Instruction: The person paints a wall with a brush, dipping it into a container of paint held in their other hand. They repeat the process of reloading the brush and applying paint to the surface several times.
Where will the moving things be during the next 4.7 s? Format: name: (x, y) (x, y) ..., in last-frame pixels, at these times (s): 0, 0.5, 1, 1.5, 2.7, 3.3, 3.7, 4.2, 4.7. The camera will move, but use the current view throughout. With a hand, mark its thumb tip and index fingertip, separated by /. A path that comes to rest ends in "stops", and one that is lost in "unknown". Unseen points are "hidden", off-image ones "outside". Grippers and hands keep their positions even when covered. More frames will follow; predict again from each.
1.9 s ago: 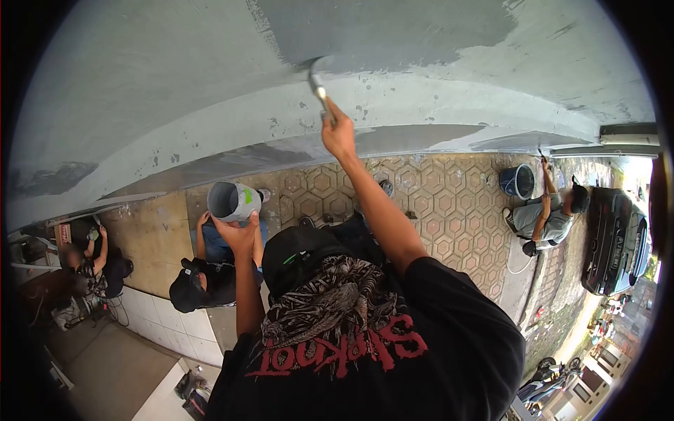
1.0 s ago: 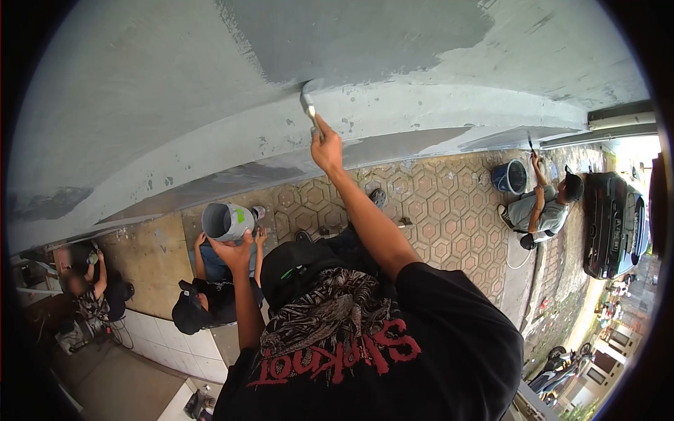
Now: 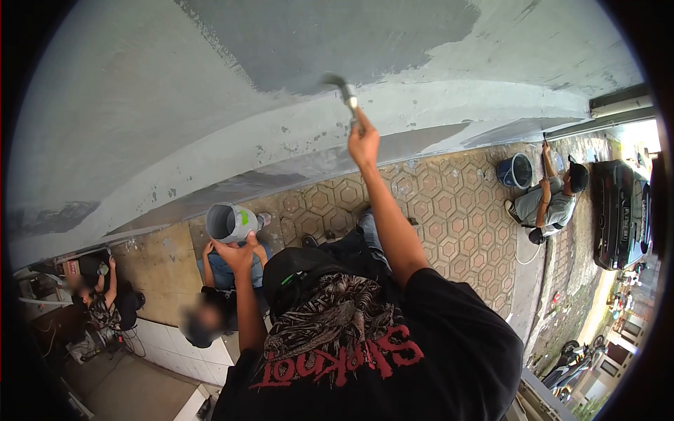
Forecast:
flat paintbrush: (353, 102) (312, 107) (360, 110) (257, 136) (288, 129) (325, 121) (346, 105) (396, 128) (332, 106)
gray paint cup with green mark: (232, 223) (233, 228) (236, 230) (228, 243) (230, 245) (229, 246) (231, 239) (243, 227) (236, 240)
left hand: (250, 232)/(217, 222) (252, 236)/(219, 226) (255, 239)/(221, 226) (248, 248)/(213, 240) (248, 251)/(215, 243) (246, 252)/(212, 245) (249, 245)/(216, 239) (261, 236)/(229, 223) (252, 245)/(219, 238)
right hand: (355, 125)/(358, 107) (322, 132)/(324, 111) (356, 134)/(363, 121) (271, 158)/(265, 140) (290, 142)/(292, 132) (324, 143)/(327, 129) (340, 120)/(347, 107) (382, 143)/(392, 132) (324, 123)/(330, 112)

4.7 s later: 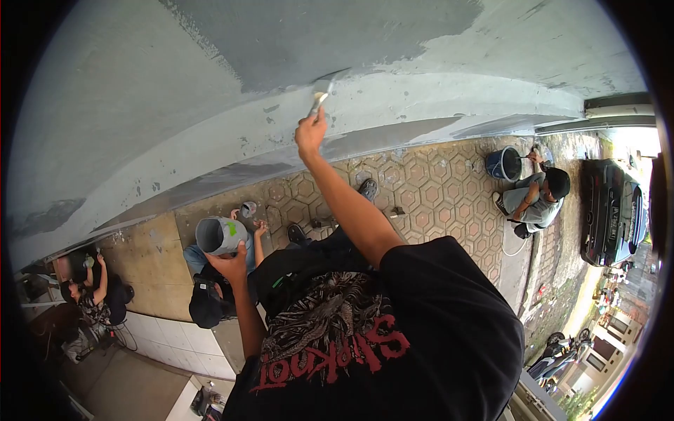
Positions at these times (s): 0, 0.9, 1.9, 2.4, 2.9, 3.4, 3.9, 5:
flat paintbrush: (320, 97) (385, 106) (266, 114) (274, 112) (293, 124) (286, 116) (254, 120) (277, 134)
gray paint cup with green mark: (221, 237) (228, 222) (171, 258) (169, 260) (173, 257) (173, 252) stops
left hand: (237, 242)/(204, 235) (247, 229)/(209, 222) (184, 265)/(159, 253) (183, 266)/(158, 253) (185, 264)/(161, 250) (187, 260)/(160, 246) (189, 259)/(165, 246) (193, 258)/(167, 247)
right hand: (311, 114)/(317, 103) (385, 129)/(389, 113) (261, 126)/(260, 127) (274, 121)/(270, 124) (287, 136)/(284, 137) (289, 130)/(285, 126) (258, 136)/(253, 132) (280, 150)/(272, 145)

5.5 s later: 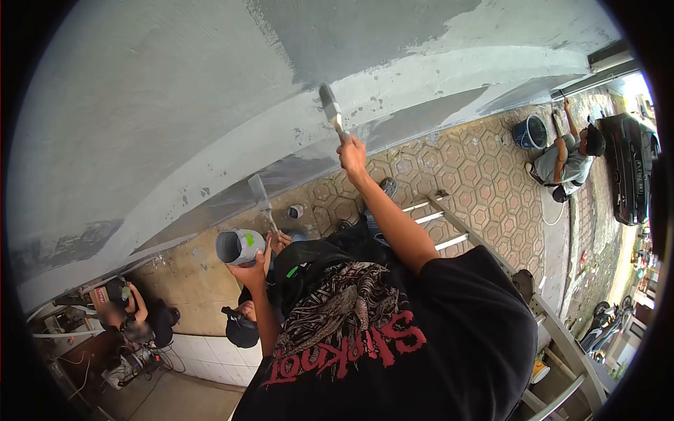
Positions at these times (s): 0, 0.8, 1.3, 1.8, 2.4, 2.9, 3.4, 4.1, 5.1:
flat paintbrush: (337, 119) (325, 105) (333, 105) (330, 101) (333, 116) (335, 120) (323, 48) (331, 104) hidden
gray paint cup with green mark: (240, 247) (241, 244) (241, 237) (243, 233) (246, 234) (244, 243) (244, 240) (249, 241) (252, 238)
left hand: (257, 249)/(225, 245) (260, 247)/(230, 240) (259, 241)/(229, 232) (262, 238)/(231, 229) (265, 239)/(231, 230) (263, 247)/(230, 240) (260, 244)/(230, 239) (264, 247)/(234, 238) (273, 250)/(242, 234)
right hand: (344, 136)/(338, 134) (333, 121)/(336, 112) (340, 119)/(341, 113) (336, 124)/(340, 109) (338, 136)/(341, 124) (338, 137)/(343, 126) (327, 81)/(334, 64) (338, 115)/(345, 107) unknown

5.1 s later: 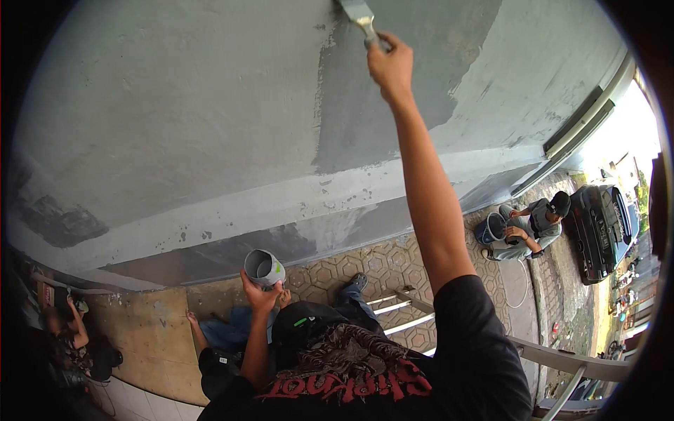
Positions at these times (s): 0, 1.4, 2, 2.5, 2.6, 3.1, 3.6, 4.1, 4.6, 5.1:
flat paintbrush: (364, 22) (332, 139) (348, 216) (329, 227) (331, 225) (342, 209) (360, 202) (382, 190) (376, 172) (408, 174)
gray paint cup with green mark: (263, 268) (264, 253) (306, 242) (317, 239) (317, 239) (321, 224) (339, 227) (350, 227) (343, 202) (364, 200)
left hand: (280, 282)/(253, 265) (278, 265)/(246, 240) (311, 262)/(290, 226) (323, 260)/(297, 222) (324, 260)/(296, 221) (327, 245)/(302, 209) (341, 252)/(318, 211) (353, 252)/(333, 212) (351, 225)/(328, 192) (371, 222)/(351, 188)
right hand: (372, 42)/(377, 35) (388, 135)/(360, 108) (392, 201)/(369, 199) (361, 223)/(348, 215) (363, 220)/(350, 211) (368, 195)/(360, 184) (391, 193)/(379, 184) (416, 164)/(405, 153) (389, 148)/(389, 147) (415, 130)/(404, 169)

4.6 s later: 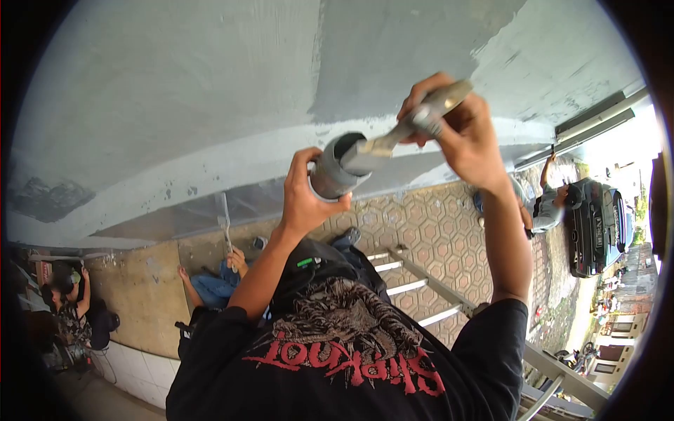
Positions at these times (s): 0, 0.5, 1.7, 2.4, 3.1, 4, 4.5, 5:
flat paintbrush: (388, 141) (432, 150) (532, 119) (549, 108) (573, 137) (594, 77) (606, 55) hidden
gray paint cup with green mark: (340, 166) (366, 166) (481, 131) (515, 113) (545, 142) (539, 112) (534, 119) (530, 125)
left hand: (348, 194)/(322, 153) (372, 193)/(351, 149) (485, 148)/(475, 119) (517, 128)/(510, 102) (548, 153)/(541, 135) (542, 126)/(535, 107) unknown
right hand: (411, 110)/(409, 108) (453, 92)/(424, 139) (538, 127)/(533, 119) (552, 113)/(549, 106) (574, 139)/(572, 137) (597, 78)/(596, 74) unknown

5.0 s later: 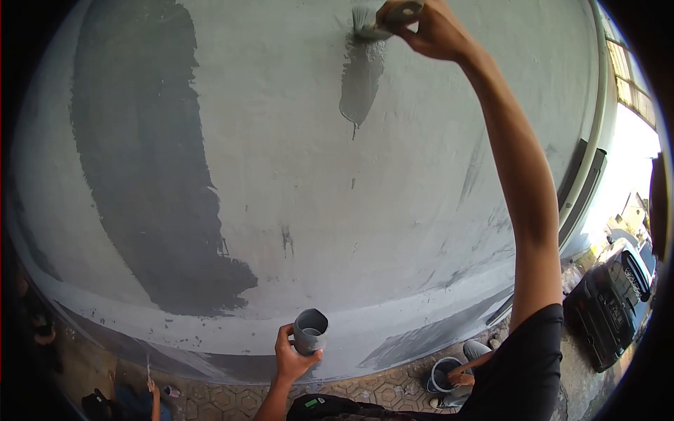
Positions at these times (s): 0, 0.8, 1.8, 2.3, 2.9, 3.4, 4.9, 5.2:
flat paintbrush: (381, 23) hidden (355, 167) (342, 133) (323, 87) (313, 129) hidden (296, 149)
gray paint cup with green mark: (310, 332) (309, 376) (312, 360) (269, 338) (273, 347) (272, 352) (279, 363) (281, 362)
left hand: (322, 350)/(298, 328) (327, 390)/(295, 372) (327, 377)/(298, 360) (283, 358)/(258, 337) (287, 363)/(263, 343) (288, 368)/(263, 347) (293, 379)/(269, 359) (294, 379)/(271, 358)
right hand: (388, 29)/(382, 25) (394, 18)/(388, 14) (364, 162)/(353, 160) outside (331, 84)/(319, 81) (327, 141)/(311, 139) (300, 50)/(297, 52) (310, 148)/(295, 146)

